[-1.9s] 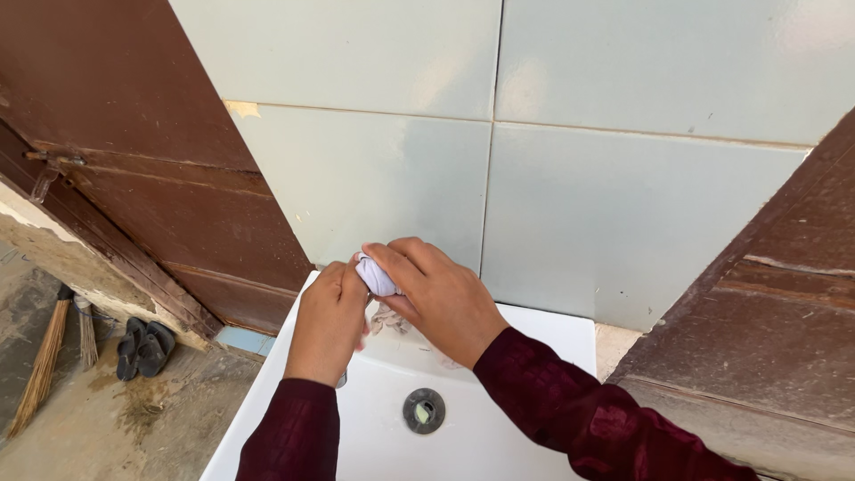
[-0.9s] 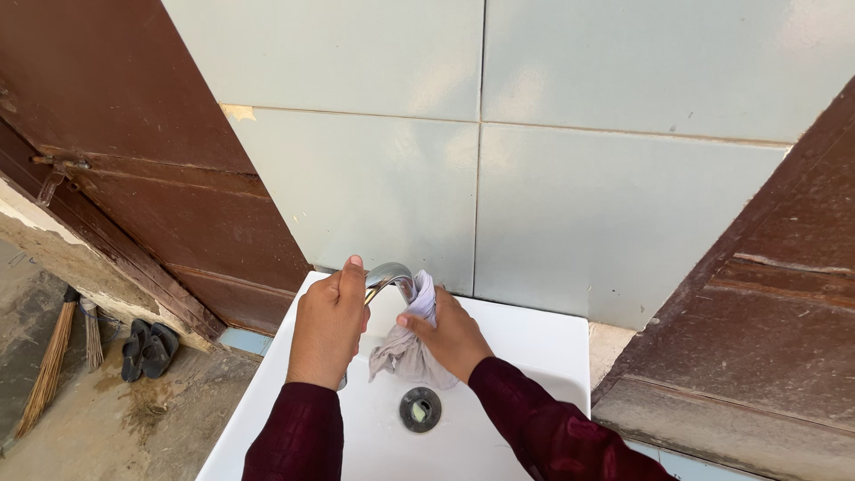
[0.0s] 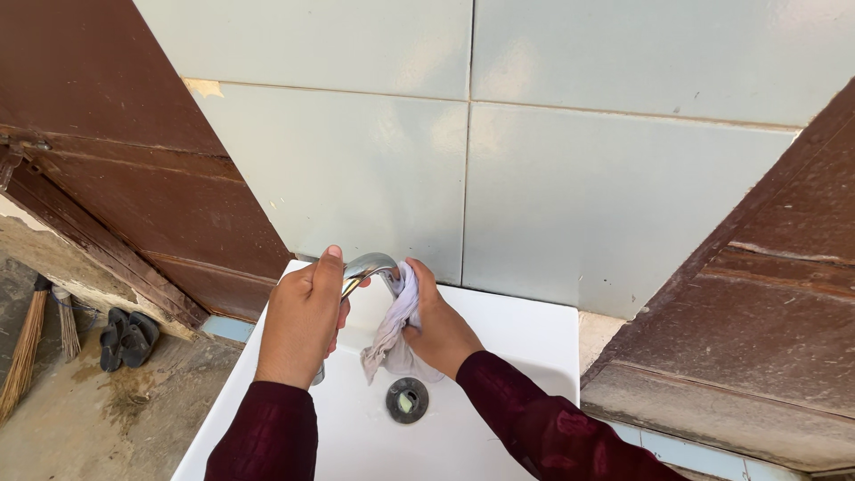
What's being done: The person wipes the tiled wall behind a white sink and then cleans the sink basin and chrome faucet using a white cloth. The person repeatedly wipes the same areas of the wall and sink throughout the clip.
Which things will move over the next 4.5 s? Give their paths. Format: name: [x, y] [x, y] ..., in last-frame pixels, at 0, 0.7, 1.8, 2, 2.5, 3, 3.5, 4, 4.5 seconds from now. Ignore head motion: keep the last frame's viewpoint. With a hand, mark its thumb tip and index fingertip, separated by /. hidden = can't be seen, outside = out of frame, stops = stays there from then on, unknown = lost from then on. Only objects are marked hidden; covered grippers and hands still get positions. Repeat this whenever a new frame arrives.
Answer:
white cloth: [394, 325] [355, 281] [323, 321] [322, 318] [393, 327] [382, 303] [382, 292] [307, 456] [303, 437]
chrome gooseneck faucet: [366, 269] [341, 283] hidden hidden [340, 280] [340, 284] [359, 269] [346, 265] [346, 265]
left hand: [331, 249]/[359, 302] [319, 252]/[344, 308] [287, 272]/[340, 293] [295, 278]/[342, 299] [290, 281]/[338, 309] [292, 281]/[338, 310] [260, 296]/[317, 307] [229, 399]/[267, 378] [261, 411]/[246, 374]
right hand: [409, 333]/[415, 262] [368, 292]/[333, 254] [341, 331]/[289, 319] [338, 341]/[288, 321] [396, 300]/[374, 264] [392, 296]/[364, 241] [345, 337]/[280, 335] [316, 441]/[275, 391] [320, 372]/[244, 363]

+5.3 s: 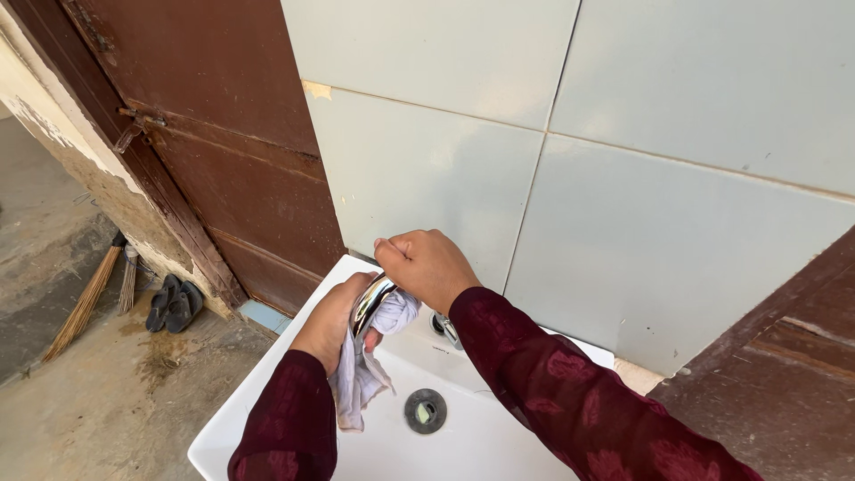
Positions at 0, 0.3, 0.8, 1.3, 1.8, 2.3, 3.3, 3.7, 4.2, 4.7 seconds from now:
white cloth: [363, 354] [379, 354] [309, 348] [383, 308] [380, 305] [363, 332] [330, 330] [410, 319] [360, 342] [376, 312]
chrome gooseneck faucet: [378, 291] [377, 294] [377, 292] [445, 322] [393, 275] [392, 275] [374, 279] [446, 329] [380, 275] [376, 276]
left hand: [357, 262]/[377, 299] [344, 280]/[371, 307] [266, 289]/[305, 288] [390, 348]/[357, 236] [392, 296]/[376, 279] [376, 303]/[387, 293] [283, 293]/[300, 283] [400, 254]/[379, 219] [362, 248]/[378, 270] [331, 281]/[340, 276]
right hand: [380, 245]/[414, 278] [386, 240]/[413, 277] [387, 244]/[416, 278] [390, 235]/[397, 271] [387, 237]/[403, 276] [386, 238]/[404, 274] [390, 238]/[416, 273] [394, 234]/[399, 269] [388, 237]/[408, 274] [391, 233]/[404, 275]

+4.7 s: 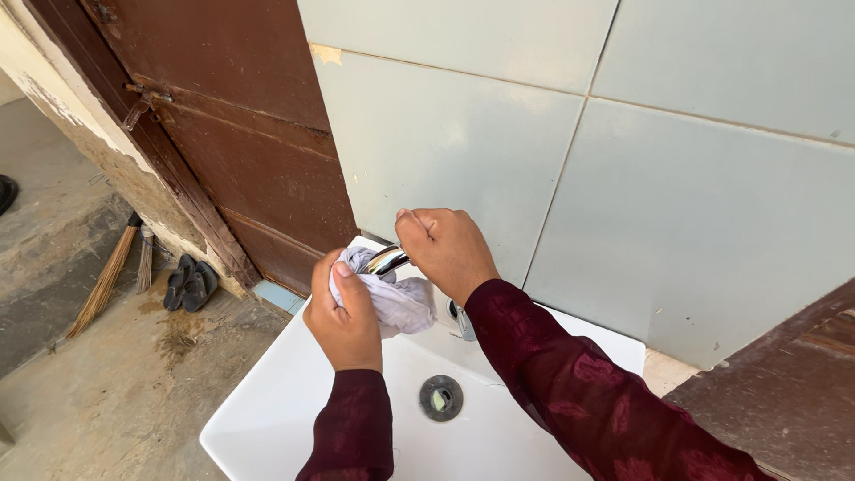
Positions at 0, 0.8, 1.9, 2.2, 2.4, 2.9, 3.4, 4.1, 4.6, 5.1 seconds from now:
white cloth: [390, 297] [392, 326] [382, 395] [377, 370] [367, 378] [378, 320] [407, 295] [369, 298] [370, 314] [424, 304]
chrome gooseneck faucet: [390, 259] [389, 267] [387, 267] [384, 260] [388, 260] [388, 254] [451, 315] [394, 247] [397, 239] [453, 310]
left hand: [343, 264]/[352, 259] [320, 281]/[356, 285] [342, 342]/[346, 317] [336, 324]/[341, 301] [329, 344]/[319, 313] [362, 297]/[345, 254] [398, 250]/[384, 210] [374, 281]/[344, 241] [359, 269]/[343, 240] [419, 207]/[407, 220]
right hand: [406, 213]/[420, 258] [404, 216]/[425, 257] [412, 211]/[431, 251] [413, 209]/[428, 253] [411, 210]/[430, 254] [407, 212]/[429, 254] [407, 208]/[411, 249] [408, 215]/[419, 253] [428, 209]/[432, 254] [429, 208]/[438, 253]

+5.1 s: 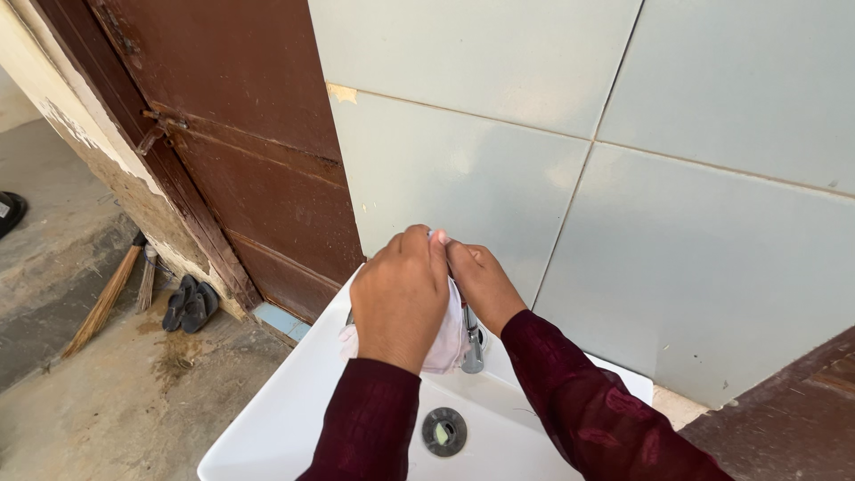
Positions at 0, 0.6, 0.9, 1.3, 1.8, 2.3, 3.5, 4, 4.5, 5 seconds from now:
white cloth: [444, 334] [400, 335] [374, 371] [360, 274] [469, 285] [487, 345] [495, 350] [491, 305] [491, 305] [467, 313]
chrome gooseneck faucet: [470, 341] [423, 270] [419, 267] [431, 273] [445, 279] [443, 282] [468, 279] [466, 276] [470, 275] [474, 278]
left hand: [442, 238]/[428, 250] [363, 248]/[381, 279] [323, 299]/[354, 308] [307, 206]/[352, 215] [435, 239]/[451, 245] [432, 245]/[441, 243] [466, 290]/[477, 269] [471, 285]/[476, 266] [472, 276]/[479, 264] [471, 274]/[480, 265]
right hand: [449, 238]/[456, 282] [450, 242]/[446, 281] [453, 236]/[450, 281] [441, 228]/[422, 234] [460, 242]/[478, 197] [482, 277]/[478, 287] [473, 324]/[502, 334] [472, 307]/[500, 323] [495, 329]/[507, 299] [471, 331]/[479, 307]

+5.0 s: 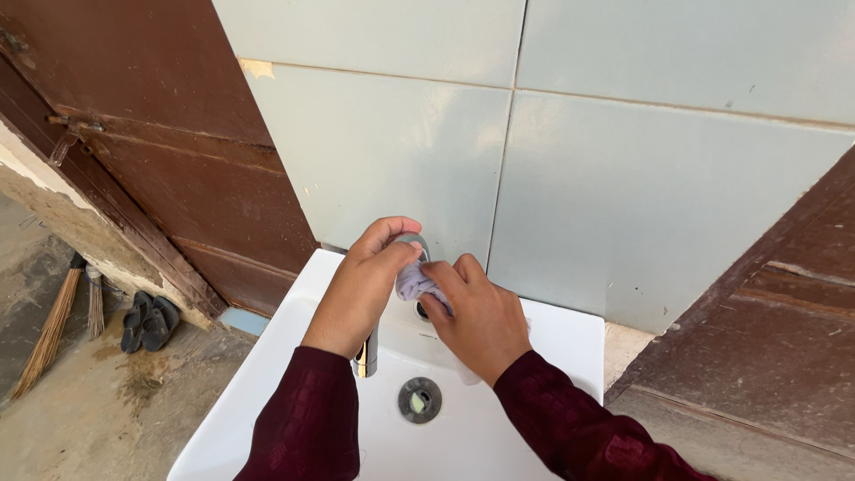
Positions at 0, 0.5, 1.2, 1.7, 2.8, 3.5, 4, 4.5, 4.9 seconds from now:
white cloth: [418, 282] [413, 291] [418, 264] [477, 286] [485, 362] [459, 348] [485, 365] [486, 382] [464, 379]
left hand: [411, 243]/[421, 233] [404, 236]/[421, 233] [404, 239]/[421, 233] [425, 256]/[421, 241] [421, 259]/[422, 249] [421, 259]/[424, 250] [420, 255]/[421, 249] [426, 253]/[422, 250] [427, 252]/[424, 245]
right hand: [424, 299]/[429, 275] [423, 303]/[424, 296] [427, 285]/[429, 277] [468, 272]/[476, 246] [456, 313]/[456, 310] [450, 314]/[452, 301] [457, 317]/[456, 316] [463, 325]/[464, 318] [463, 317]/[470, 313]

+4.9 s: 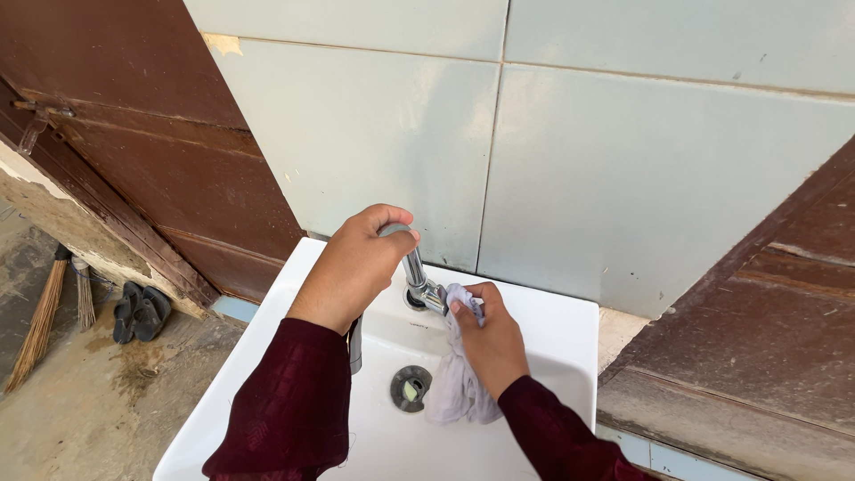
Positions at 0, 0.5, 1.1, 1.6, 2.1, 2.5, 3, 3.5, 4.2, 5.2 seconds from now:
white cloth: [457, 365] [443, 359] [462, 385] [446, 323] [520, 354] [507, 360] [521, 374] [520, 369] [460, 322] [468, 296]
chrome gooseneck faucet: [405, 240] [413, 246] [411, 240] [446, 276] [446, 278] [444, 281] [434, 287] [433, 285] [435, 288] [427, 254]
left hand: [414, 235]/[412, 228] [420, 234]/[416, 225] [417, 227]/[413, 218] [419, 216]/[412, 211] [420, 219]/[416, 211] [419, 219]/[416, 211] [418, 228]/[421, 224] [417, 224]/[419, 221] [417, 225]/[420, 218] [431, 215]/[425, 237]
right hand: [456, 302]/[463, 298] [448, 298]/[468, 292] [453, 315]/[468, 317] [439, 324]/[446, 308] [435, 320]/[447, 307] [433, 323]/[441, 314] [437, 337]/[441, 317] [440, 330]/[440, 314] [459, 328]/[464, 319] [452, 274]/[454, 267]

